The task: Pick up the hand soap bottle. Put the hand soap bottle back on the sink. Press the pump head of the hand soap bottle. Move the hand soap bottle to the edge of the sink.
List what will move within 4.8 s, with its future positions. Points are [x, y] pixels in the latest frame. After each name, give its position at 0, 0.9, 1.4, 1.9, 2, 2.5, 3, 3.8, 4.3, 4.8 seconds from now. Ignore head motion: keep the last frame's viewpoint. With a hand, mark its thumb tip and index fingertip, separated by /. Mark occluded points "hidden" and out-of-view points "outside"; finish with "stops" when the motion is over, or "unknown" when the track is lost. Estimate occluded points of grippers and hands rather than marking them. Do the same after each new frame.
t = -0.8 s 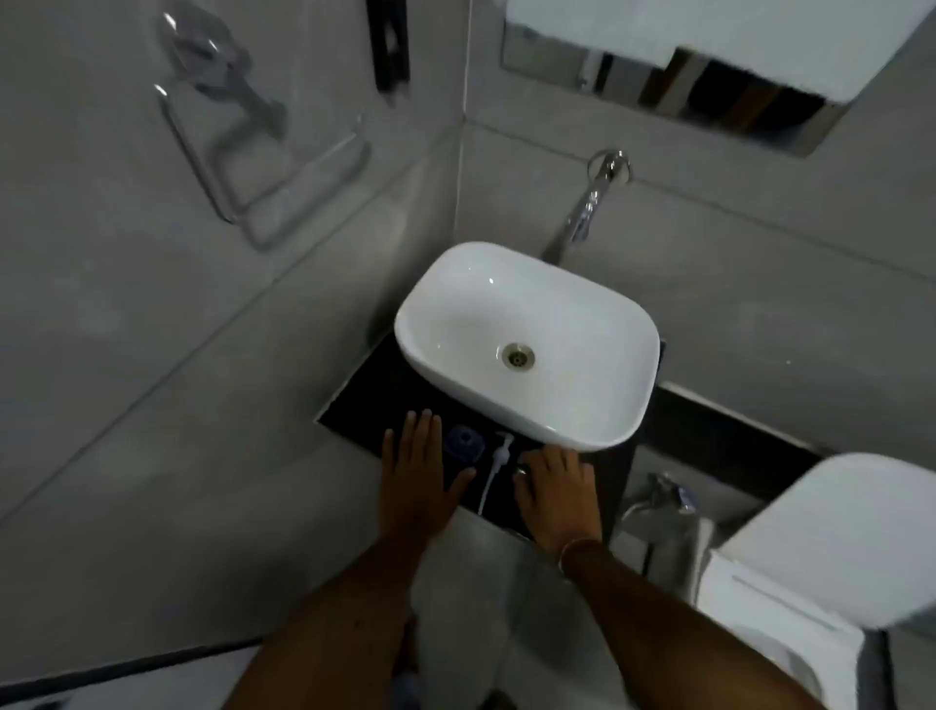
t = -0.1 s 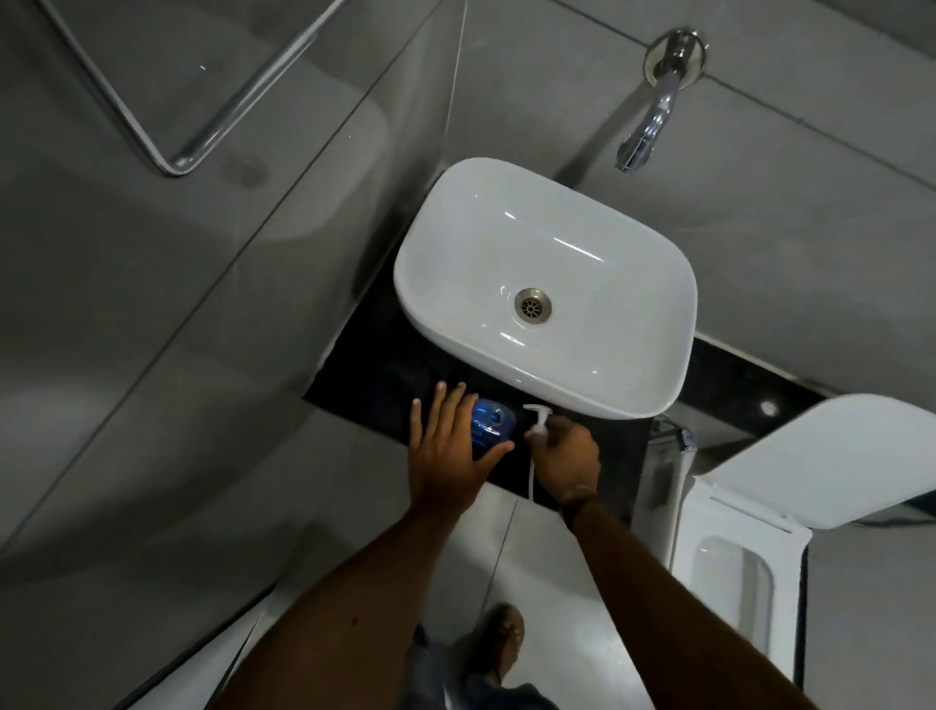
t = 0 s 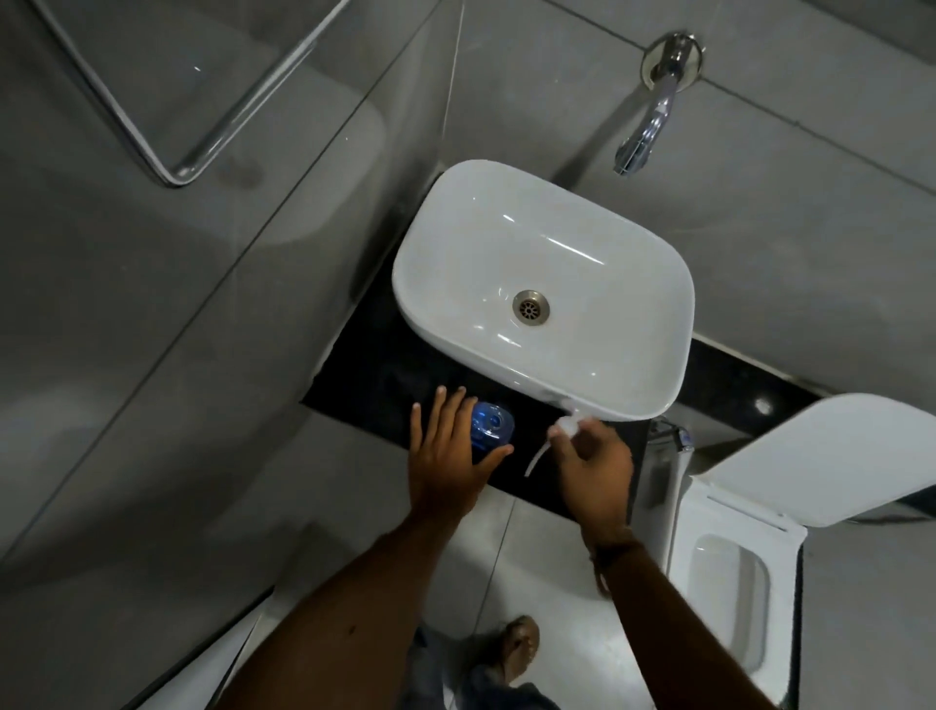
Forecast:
blue hand soap bottle: [491, 426] [483, 427] [488, 424] [488, 426] [484, 426] [485, 426] [490, 424] [487, 427] [486, 429] [446, 400]
white pump head with tube: [566, 426] [499, 415] [504, 420] [499, 422] [500, 423] [498, 419] [498, 416] [499, 419] [499, 419] [456, 390]
left hand: [508, 441]/[465, 399] [499, 439]/[465, 399] [484, 429]/[464, 399] [484, 434]/[466, 399] [494, 434]/[466, 400] [499, 432]/[465, 399] [493, 433]/[465, 401] [494, 438]/[467, 400] [512, 450]/[472, 404] [469, 417]/[430, 375]
right hand: [554, 430]/[560, 424] [490, 426]/[493, 406] [479, 446]/[509, 442] [480, 453]/[495, 406] [483, 437]/[491, 412] [485, 433]/[493, 411] [468, 423]/[507, 408] [489, 444]/[501, 406] [519, 428]/[506, 419] [477, 399]/[464, 392]

